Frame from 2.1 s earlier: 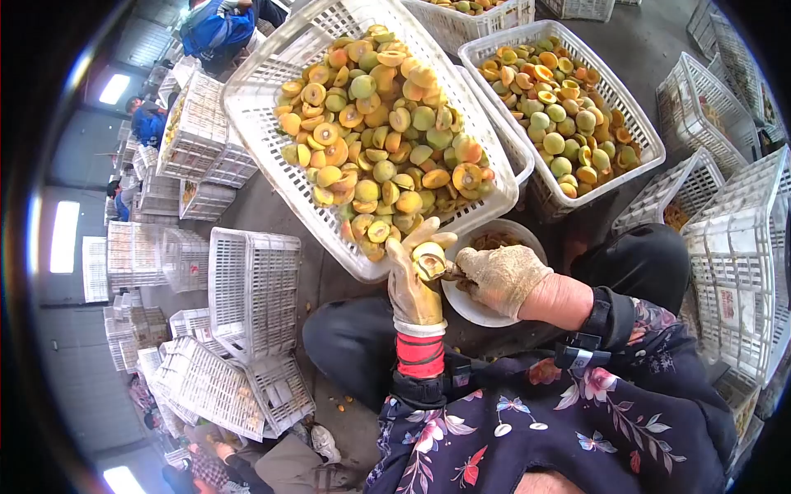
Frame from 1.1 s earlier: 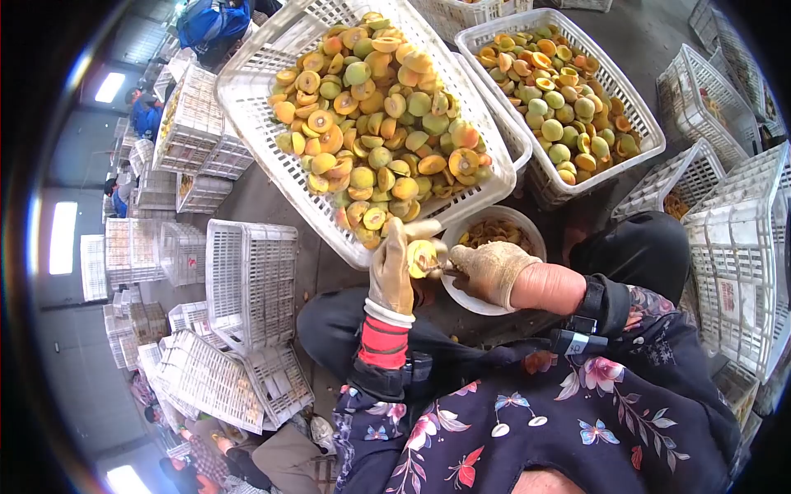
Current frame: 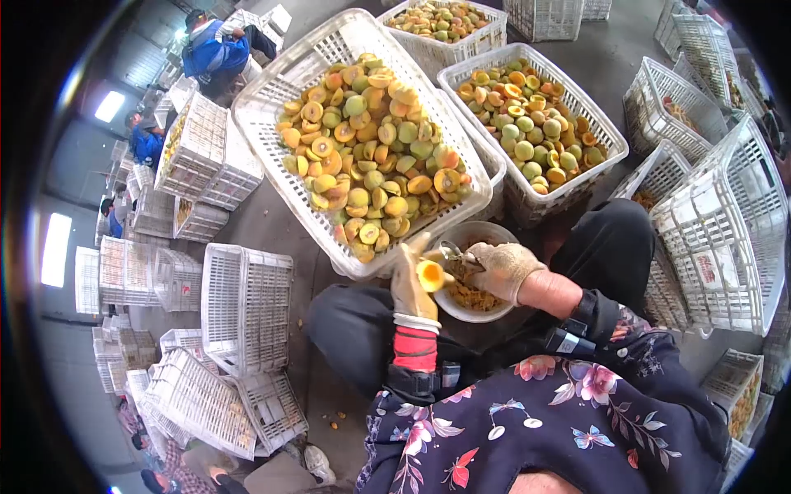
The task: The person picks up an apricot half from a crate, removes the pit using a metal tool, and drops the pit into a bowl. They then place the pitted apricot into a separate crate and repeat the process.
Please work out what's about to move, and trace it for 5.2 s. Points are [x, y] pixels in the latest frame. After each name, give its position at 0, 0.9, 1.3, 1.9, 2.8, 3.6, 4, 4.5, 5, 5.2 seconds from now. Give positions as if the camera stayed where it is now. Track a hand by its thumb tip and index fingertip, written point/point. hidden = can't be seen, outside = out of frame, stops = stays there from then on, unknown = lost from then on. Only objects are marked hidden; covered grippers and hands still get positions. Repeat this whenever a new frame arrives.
metal pitting tool: [459, 256] [425, 173] [436, 175] [433, 253] [439, 285] [444, 264] [465, 260] [464, 253] stops
yellow-orange apricot half: [446, 182] [439, 187] [438, 197] [414, 266] [423, 271] [430, 246] [414, 240] hidden hidden hidden
yellow-green apricot half: hidden hidden [413, 255] hidden hidden hidden hidden [460, 235] [444, 251] [444, 250]
left hand: [402, 248]/[424, 237] [401, 242]/[420, 232] [383, 242]/[402, 229] [387, 244]/[422, 238] [402, 240]/[434, 255] [406, 214]/[441, 228] [384, 224]/[412, 216] [444, 231]/[451, 222] [435, 249]/[439, 230] [437, 250]/[439, 227]
right hand: [473, 277]/[471, 264] [440, 177]/[442, 172] [447, 194]/[452, 180] [448, 268]/[457, 255] [451, 299]/[460, 289] [458, 289]/[459, 284] [487, 272]/[487, 265] [461, 240]/[460, 234] [486, 256]/[485, 246] [489, 258]/[486, 250]

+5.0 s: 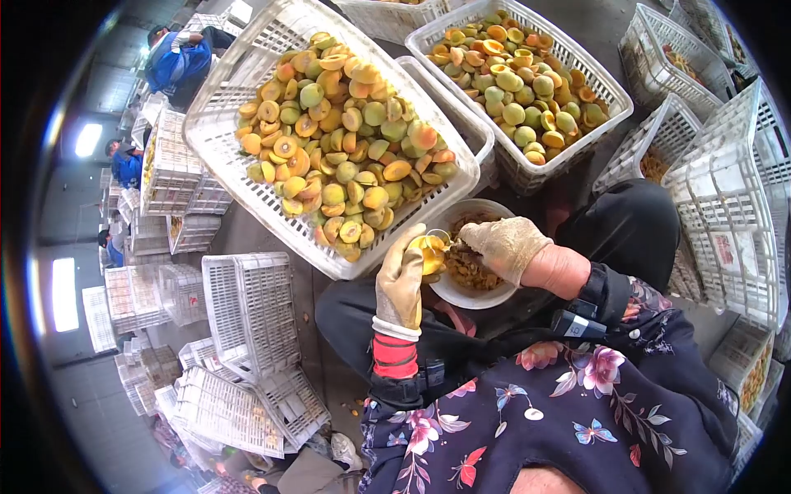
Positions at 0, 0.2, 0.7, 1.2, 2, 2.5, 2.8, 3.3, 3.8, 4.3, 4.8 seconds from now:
metal pitting tool: [450, 243] [452, 247] [455, 244] [470, 249] [443, 247] [472, 254] [442, 228] [512, 88] [526, 91] [513, 83] [500, 77]
yellow-orange apricot half: hidden hidden hidden [417, 287] [409, 299] [404, 307] [411, 305] hidden hidden hidden hidden
yellow-green apricot half: [428, 254] [426, 254] [428, 245] [409, 231] [415, 253] [408, 250] [413, 255] [510, 117] hidden hidden hidden
left hand: [417, 255]/[420, 229] [419, 255]/[418, 227] [425, 251]/[422, 221] [409, 231]/[396, 205] [415, 254]/[411, 226] [412, 248]/[407, 223] [415, 260]/[410, 226] [408, 246]/[421, 224] [366, 210]/[378, 195] [385, 191]/[395, 183] [389, 185]/[397, 178]
right hand: [477, 253]/[475, 242] [480, 255]/[476, 245] [483, 264]/[473, 249] [485, 258]/[487, 251] [470, 257]/[469, 250] [487, 263]/[485, 251] [461, 258]/[465, 245] [508, 126]/[521, 121] [519, 106]/[535, 94] [451, 65]/[471, 61] [501, 82]/[509, 67]

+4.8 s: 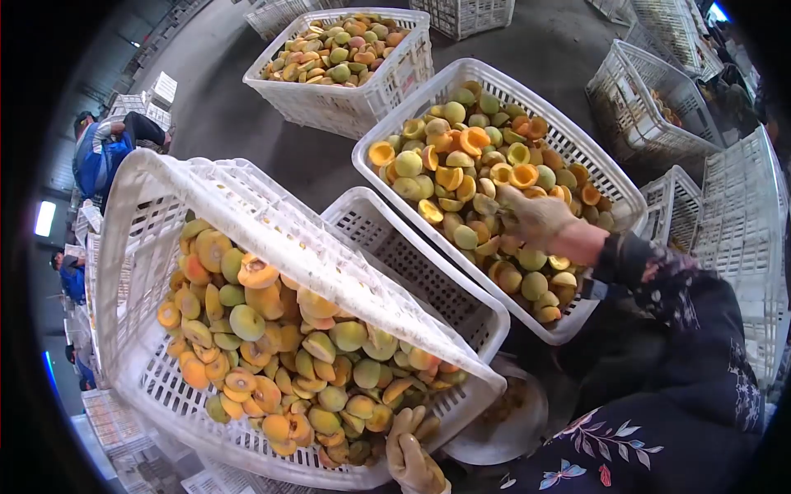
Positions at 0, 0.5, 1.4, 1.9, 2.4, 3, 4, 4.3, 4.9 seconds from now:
metal pitting tool: [501, 210] [503, 169] [474, 109] [458, 79] [487, 102] [521, 132] [462, 107] [384, 142] [449, 189]
left hand: [407, 437]/[406, 413] [417, 417]/[409, 396] [415, 411]/[406, 397] [416, 412]/[408, 397] [412, 415]/[401, 402] [419, 408]/[410, 393] stops
right hand: [504, 221]/[509, 190] [505, 190]/[512, 163] [457, 97]/[470, 95] [448, 96]/[457, 85] [459, 97]/[459, 89] [523, 142]/[530, 123] [475, 123]/[479, 120] [407, 143]/[406, 140] [465, 197]/[469, 181]

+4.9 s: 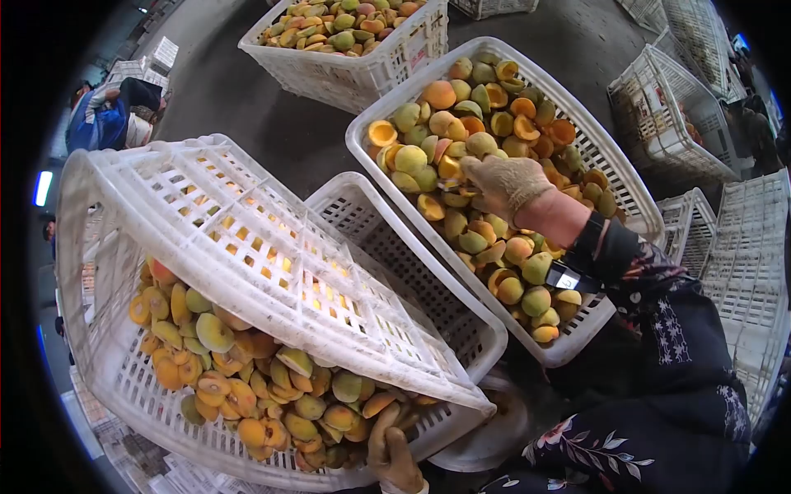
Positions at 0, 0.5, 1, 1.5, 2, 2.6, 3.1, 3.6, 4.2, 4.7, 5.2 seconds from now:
metal pitting tool: [455, 184] [457, 183] hidden hidden hidden [368, 83] [378, 102] [403, 117] [433, 136] [526, 250] [381, 108]
right hand: [472, 195]/[479, 177] [479, 192]/[483, 180] [394, 132]/[405, 130] [414, 159]/[425, 146] [460, 157]/[472, 165] [402, 95]/[401, 84] [395, 123]/[385, 111] [442, 164]/[437, 158] [448, 166]/[461, 164] [530, 278]/[545, 250] [371, 139]/[386, 115]

